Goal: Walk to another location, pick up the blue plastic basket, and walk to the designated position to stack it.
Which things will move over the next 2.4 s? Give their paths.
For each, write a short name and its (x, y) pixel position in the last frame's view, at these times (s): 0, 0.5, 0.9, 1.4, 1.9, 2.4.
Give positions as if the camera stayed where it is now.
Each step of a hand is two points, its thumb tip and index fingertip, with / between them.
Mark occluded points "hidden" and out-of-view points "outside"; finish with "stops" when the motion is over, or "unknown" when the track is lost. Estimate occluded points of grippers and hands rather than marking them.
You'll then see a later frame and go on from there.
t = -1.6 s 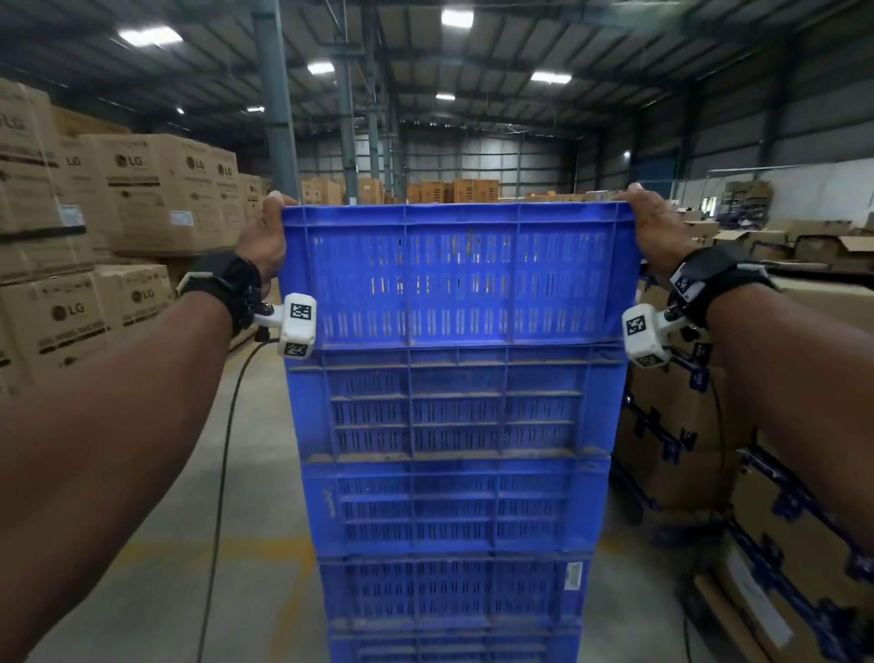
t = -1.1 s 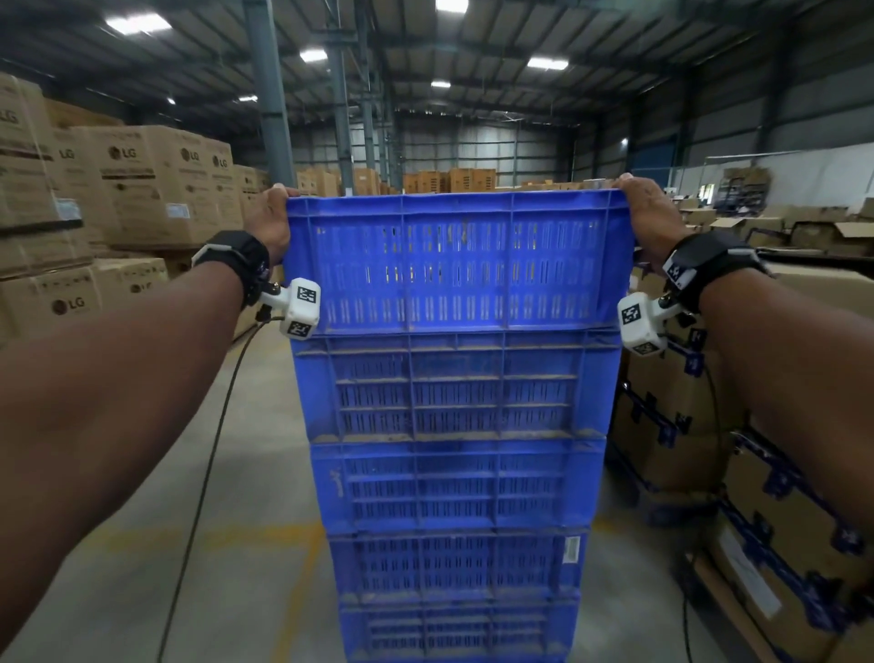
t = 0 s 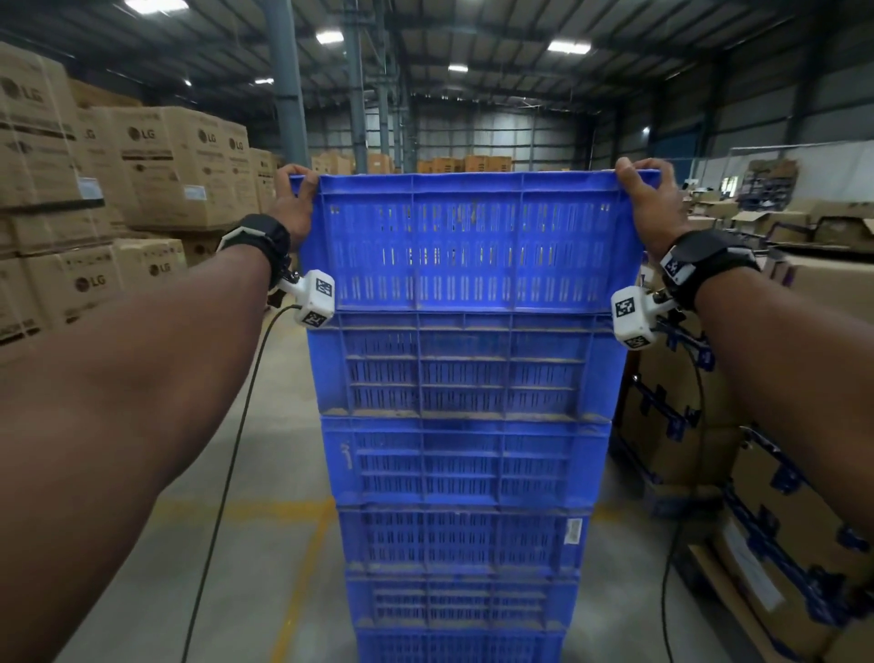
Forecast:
right hand: (622, 157)/(628, 173) (621, 160)/(626, 173) (617, 161)/(627, 175) (628, 162)/(637, 174) (628, 161)/(633, 171) (626, 164)/(652, 163)

